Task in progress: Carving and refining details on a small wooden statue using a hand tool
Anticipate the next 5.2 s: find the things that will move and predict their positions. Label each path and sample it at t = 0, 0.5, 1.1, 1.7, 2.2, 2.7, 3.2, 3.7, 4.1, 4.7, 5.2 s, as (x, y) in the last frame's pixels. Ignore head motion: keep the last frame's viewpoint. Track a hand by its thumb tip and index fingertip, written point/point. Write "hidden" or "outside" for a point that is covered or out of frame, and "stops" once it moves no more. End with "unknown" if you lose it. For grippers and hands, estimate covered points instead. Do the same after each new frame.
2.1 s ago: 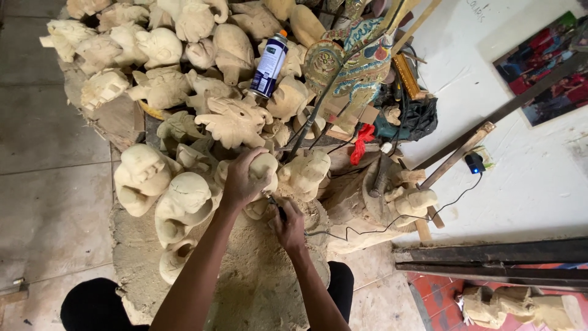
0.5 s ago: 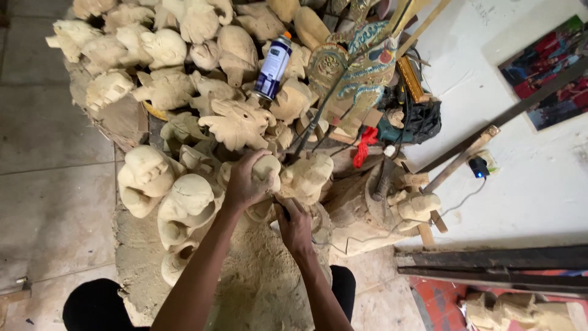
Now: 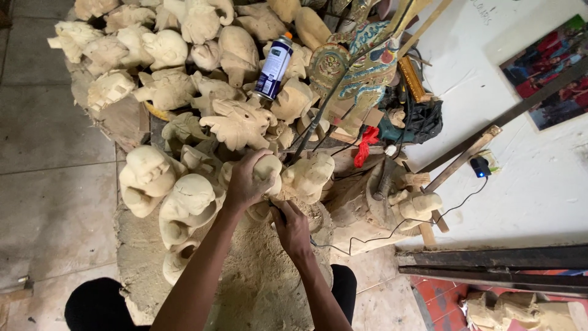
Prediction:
black corded rotary carving tool: (282, 215) (292, 210) (296, 201) (300, 202) (288, 208) (285, 211) (290, 205) (289, 212) (290, 212) (287, 215) (295, 214)
right hand: (272, 208)/(270, 203) (281, 204)/(281, 201) (287, 196)/(287, 193) (291, 199)/(291, 196) (278, 205)/(279, 201) (272, 207)/(271, 202) (284, 202)/(282, 201) (282, 208)/(282, 205) (282, 206)/(281, 204) (278, 210)/(280, 207) (286, 211)/(287, 206)

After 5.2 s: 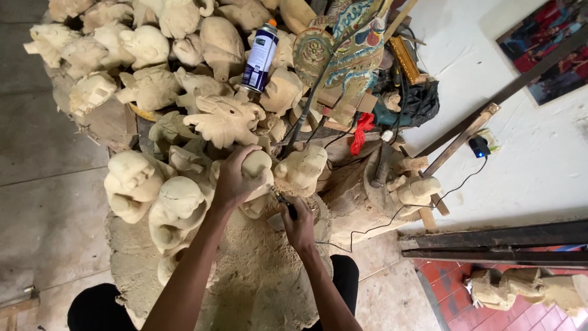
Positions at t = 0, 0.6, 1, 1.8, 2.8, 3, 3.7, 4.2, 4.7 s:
black corded rotary carving tool: (290, 209) (305, 200) (298, 197) (300, 202) (297, 202) (295, 204) (303, 203) (293, 203) (293, 201)
left hand: (265, 170)/(260, 147) (264, 175)/(257, 143) (278, 166)/(276, 141) (282, 165)/(276, 139) (274, 164)/(272, 139) (273, 163)/(271, 138) (277, 162)/(269, 140) (273, 171)/(260, 141) (272, 169)/(256, 139)
right hand: (281, 206)/(282, 201) (294, 198)/(295, 197) (287, 192)/(290, 189) (288, 200)/(289, 196) (283, 201)/(284, 196) (280, 204)/(280, 200) (292, 201)/(292, 196) (294, 200)/(292, 195) (288, 199)/(287, 196)

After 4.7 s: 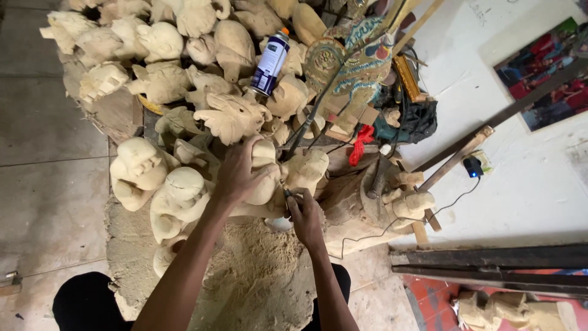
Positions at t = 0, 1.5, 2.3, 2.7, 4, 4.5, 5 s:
black corded rotary carving tool: (293, 200) (296, 194) (295, 204) (288, 211) (290, 194) (289, 198) (286, 209)
right hand: (288, 198)/(287, 195) (281, 193)/(285, 188) (282, 202)/(285, 200) (275, 205)/(277, 202) (275, 192)/(277, 187) (273, 196)/(273, 189) (271, 205)/(273, 200)

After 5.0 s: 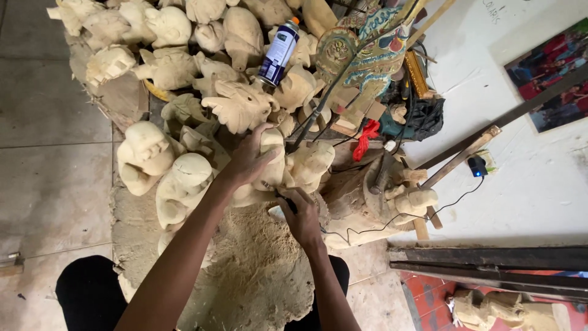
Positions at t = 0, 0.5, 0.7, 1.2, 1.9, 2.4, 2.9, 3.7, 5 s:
black corded rotary carving tool: (290, 203) (290, 208) (291, 206) (298, 198) (289, 189) (279, 191) (289, 192) (298, 200) (287, 187)
right hand: (275, 199)/(277, 194) (279, 200)/(281, 196) (283, 200)/(283, 196) (286, 192)/(288, 189) (277, 188)/(277, 184) (271, 192)/(271, 188) (278, 191)/(277, 188) (287, 195)/(288, 191) (275, 185)/(277, 183)

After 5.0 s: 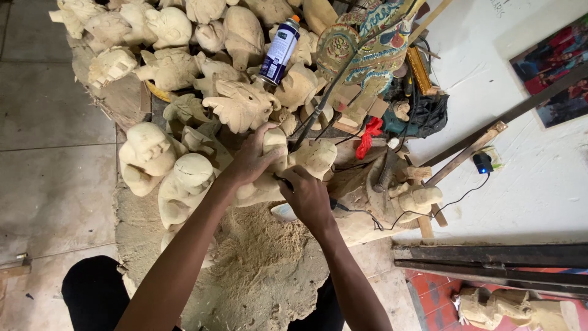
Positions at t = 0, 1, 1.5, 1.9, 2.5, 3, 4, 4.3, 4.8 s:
black corded rotary carving tool: (288, 185) (287, 201) (288, 206) (288, 207) (282, 212) (301, 197) (307, 202) (304, 193) (307, 194)
left hand: (285, 151)/(277, 126) (288, 149)/(279, 125) (285, 149)/(278, 125) (285, 149)/(278, 124) (282, 146)/(273, 122) (283, 150)/(274, 125) (280, 147)/(267, 126) (281, 149)/(268, 129) (271, 221)/(262, 170)
right hand: (277, 184)/(279, 181) (279, 196)/(278, 189) (281, 201)/(282, 194) (282, 198)/(281, 191) (274, 203)/(275, 195) (292, 189)/(294, 185) (298, 199)/(298, 194) (303, 192)/(301, 186) (302, 191)/(302, 183)

